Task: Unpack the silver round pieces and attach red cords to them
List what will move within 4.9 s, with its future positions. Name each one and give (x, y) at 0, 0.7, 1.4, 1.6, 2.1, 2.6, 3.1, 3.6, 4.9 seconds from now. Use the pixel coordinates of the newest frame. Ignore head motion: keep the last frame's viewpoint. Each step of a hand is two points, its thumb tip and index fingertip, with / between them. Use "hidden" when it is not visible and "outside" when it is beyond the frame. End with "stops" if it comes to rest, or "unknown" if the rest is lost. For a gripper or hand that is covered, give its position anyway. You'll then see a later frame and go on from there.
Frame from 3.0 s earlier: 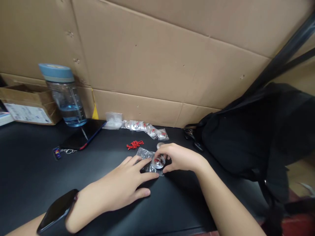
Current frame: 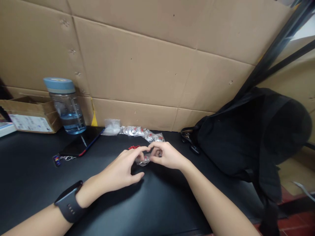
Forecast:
silver round piece: (144, 159) (143, 159) (145, 159) (146, 159) (148, 159) (149, 157) (159, 137) (162, 136) (159, 134)
small clear plastic bag: (143, 159) (142, 158) (144, 159) (145, 159) (147, 159) (148, 157) (159, 136) (162, 135) (159, 133)
left hand: (142, 170)/(148, 150) (139, 160)/(140, 148) (142, 168)/(143, 161) (140, 161)/(141, 162) (141, 162)/(141, 162) (141, 169)/(143, 166) (138, 164)/(140, 165) (139, 165)/(140, 166) (137, 162)/(138, 164)
right hand: (151, 160)/(147, 154) (151, 160)/(146, 150) (153, 164)/(147, 159) (154, 165)/(147, 160) (153, 165)/(147, 162) (152, 161)/(153, 156) (161, 138)/(166, 139) (166, 137)/(167, 137) (158, 157)/(155, 150)

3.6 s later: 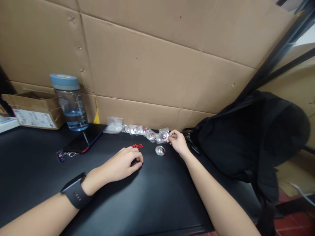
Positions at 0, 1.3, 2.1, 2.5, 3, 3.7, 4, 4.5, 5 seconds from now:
silver round piece: (160, 150) (159, 150) (161, 143) (140, 139) (133, 139) (133, 138) (133, 138) (133, 137) (135, 140)
short red cord: hidden hidden (143, 150) (136, 140) (135, 138) (132, 136) hidden hidden hidden
left hand: (141, 163)/(142, 164) (139, 160)/(141, 162) (140, 149)/(140, 151) (136, 141)/(137, 138) (133, 140)/(135, 140) stops
right hand: (168, 137)/(169, 136) (160, 156)/(157, 149) (160, 149)/(159, 139) (138, 146)/(140, 135) (132, 146)/(135, 136) (132, 145)/(135, 134) (132, 145)/(136, 136) (132, 146)/(136, 137) (137, 136)/(136, 139)

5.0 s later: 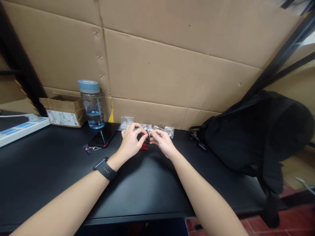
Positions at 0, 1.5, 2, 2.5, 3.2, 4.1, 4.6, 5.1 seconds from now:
silver round piece: (149, 136) (158, 156) stops
silver round piece: hidden (169, 146) (167, 144) (164, 137) (155, 135) (154, 137) (153, 136) (149, 142)
left hand: (147, 135)/(147, 136) (151, 146)/(154, 144) (144, 142)/(142, 146) (143, 137)/(144, 138) (148, 137)/(149, 137) (148, 137)/(148, 137) (149, 137)/(149, 137) (152, 136)/(152, 136)
right hand: (151, 133)/(149, 135) (168, 152)/(166, 142) (168, 149)/(164, 142) (159, 143)/(158, 136) (150, 143)/(152, 130) (149, 141)/(150, 135) (151, 136)/(151, 139) (151, 139)/(151, 141)

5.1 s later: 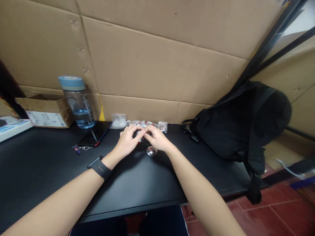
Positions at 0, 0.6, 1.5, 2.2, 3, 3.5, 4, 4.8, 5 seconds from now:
silver round piece: (152, 151) (152, 151) (152, 151) (156, 154) (159, 154) (159, 151) (156, 150) (150, 141) (151, 137)
silver round piece: (142, 138) (143, 140) (142, 144) (143, 144) (146, 148) (146, 140) stops
short red cord: (152, 149) (152, 149) hidden hidden (159, 151) (159, 147) (157, 147) (151, 137) (151, 134)
short red cord: hidden (144, 138) (143, 141) (143, 142) (146, 146) (144, 140) stops
left hand: (144, 131)/(144, 131) (145, 139)/(144, 140) (145, 143)/(144, 144) (144, 142)/(144, 144) (147, 144)/(148, 147) (144, 138)/(144, 141) stops
right hand: (143, 134)/(144, 136) (145, 134)/(146, 136) (142, 147)/(143, 143) (149, 154)/(150, 150) (156, 155)/(153, 148) (161, 151)/(160, 151) (159, 151)/(157, 149) (151, 138)/(151, 138) (151, 134)/(152, 134)

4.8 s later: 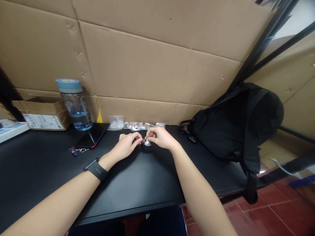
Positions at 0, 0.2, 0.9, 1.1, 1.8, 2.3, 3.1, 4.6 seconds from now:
silver round piece: (148, 142) (148, 138) (145, 133) (144, 134) (140, 136) (147, 131) (151, 127) (148, 141)
silver round piece: (143, 141) (144, 141) (142, 134) (142, 134) (139, 136) hidden hidden hidden
small clear plastic bag: hidden hidden hidden hidden hidden hidden (129, 127) (144, 150)
left hand: (142, 139)/(142, 142) (143, 139)/(143, 143) (141, 134)/(140, 139) (141, 133)/(140, 138) (139, 133)/(139, 135) (123, 132)/(122, 131) (131, 130)/(134, 125) (145, 161)/(148, 157)
right hand: (149, 139)/(148, 139) (149, 135)/(149, 135) (144, 130)/(146, 128) (143, 131)/(145, 130) (139, 133)/(138, 130) (142, 134)/(144, 127) (145, 129)/(148, 123) (145, 147)/(142, 142)

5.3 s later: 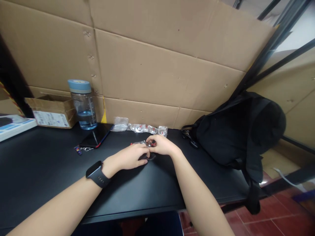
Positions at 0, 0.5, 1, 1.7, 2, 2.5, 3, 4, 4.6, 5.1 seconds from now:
silver round piece: (152, 144) (152, 144) (150, 146) (155, 146) (157, 147) (157, 148) (154, 150) (150, 146) (147, 140) (145, 141)
small clear plastic bag: (147, 151) (147, 152) (141, 145) (143, 144) (145, 147) (147, 145) (146, 143) (145, 143) (147, 145) (144, 141)
left hand: (148, 161)/(149, 159) (147, 161)/(149, 159) (147, 168)/(150, 158) (145, 162)/(150, 155) (141, 162)/(148, 160) (144, 163)/(153, 157) (145, 161)/(154, 157) (145, 160)/(152, 155) (144, 157)/(151, 154) (141, 142)/(140, 144)
right hand: (148, 150)/(146, 144) (149, 150)/(146, 145) (148, 151)/(145, 147) (155, 155)/(152, 147) (155, 158)/(156, 148) (154, 161)/(156, 150) (158, 152)/(153, 148) (153, 149)/(149, 143) (149, 145)/(149, 139) (145, 147)/(146, 142)

